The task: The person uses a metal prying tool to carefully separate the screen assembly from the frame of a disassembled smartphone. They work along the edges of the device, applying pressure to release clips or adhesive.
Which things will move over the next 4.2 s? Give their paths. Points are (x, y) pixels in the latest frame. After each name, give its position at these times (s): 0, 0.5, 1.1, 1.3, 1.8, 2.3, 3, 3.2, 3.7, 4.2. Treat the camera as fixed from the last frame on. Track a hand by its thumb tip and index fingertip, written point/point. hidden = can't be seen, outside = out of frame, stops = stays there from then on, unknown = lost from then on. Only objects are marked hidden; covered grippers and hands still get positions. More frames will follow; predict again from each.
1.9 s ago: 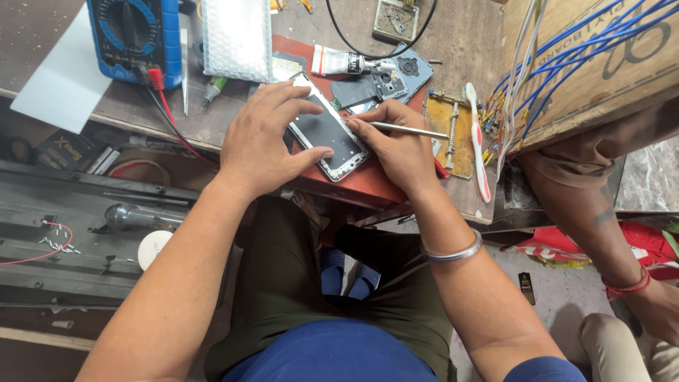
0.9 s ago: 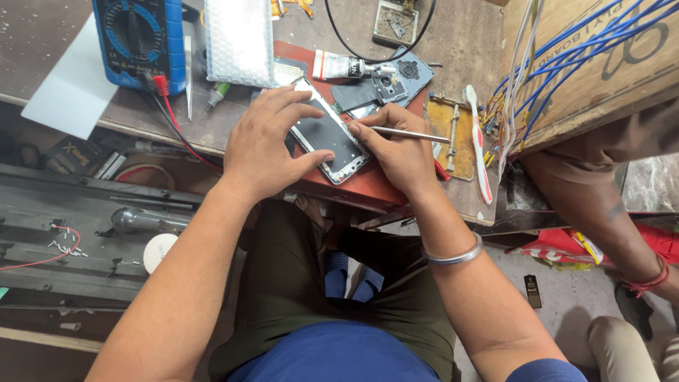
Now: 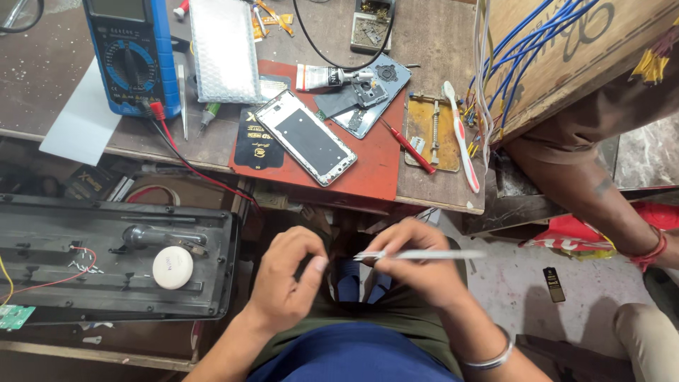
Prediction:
thin metal prying tool (tweezers): (420, 255) (407, 168) (408, 177) (402, 173) (352, 112) (334, 89) (342, 91) stops
left hand: (327, 261)/(319, 261) (351, 277)/(352, 261) (316, 141)/(295, 86) (320, 147)/(290, 83) (328, 147)/(278, 56) (333, 146)/(273, 46) (334, 146)/(276, 46) stops
right hand: (382, 257)/(390, 247) (378, 161)/(380, 155) (372, 163)/(376, 162) (365, 159)/(369, 155) (317, 108)/(318, 104) (281, 85)/(285, 80) (290, 83)/(293, 78) (288, 86)/(294, 80) (280, 86)/(285, 81) (281, 86)/(287, 83)

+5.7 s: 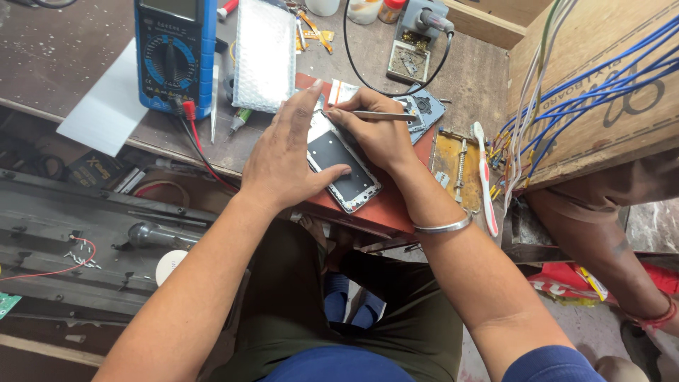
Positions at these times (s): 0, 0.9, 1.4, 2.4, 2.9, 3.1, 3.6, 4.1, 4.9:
smartphone frame with black panel: (335, 161) (336, 162) (336, 161) (332, 163) (311, 149) (311, 149) (310, 148) (315, 134) (306, 95)
thin metal prying tool (tweezers): (371, 115) (372, 113) (371, 111) (423, 135) (412, 156) (378, 155) (335, 186) (348, 158) (388, 127)
left hand: (355, 171)/(325, 65) (354, 170)/(327, 66) (355, 170)/(326, 65) (352, 150)/(344, 100) (344, 156)/(347, 150) (308, 146)/(312, 147) (295, 137)/(289, 128) (307, 143)/(301, 98) (309, 98)/(302, 75)
right hand: (312, 98)/(317, 97) (310, 97)/(317, 96) (308, 95)/(316, 94) (386, 85)/(369, 78) (392, 94)/(374, 90) (351, 115)/(341, 107) (303, 195)/(330, 163) (324, 175)/(344, 136) (365, 127)/(381, 108)

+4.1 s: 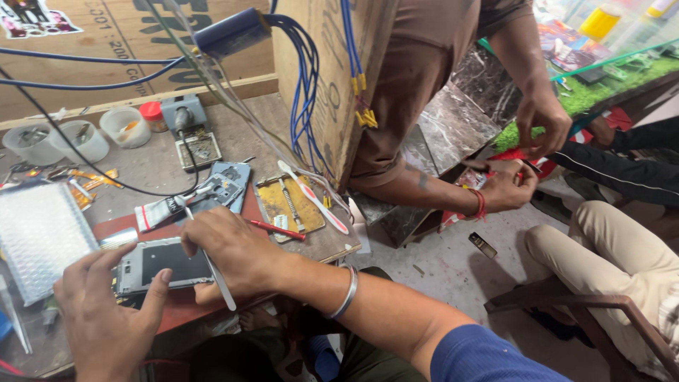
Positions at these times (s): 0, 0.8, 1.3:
smartphone frame with black panel: (164, 265) (135, 238) (162, 253)
thin metal prying tool (tweezers): (211, 261) (210, 221) (267, 241)
left hand: (166, 276)/(128, 247) (139, 239)/(118, 225) (174, 259)/(153, 236)
right hand: (200, 292)/(191, 248) (192, 235)/(188, 215) (209, 244)/(228, 230)

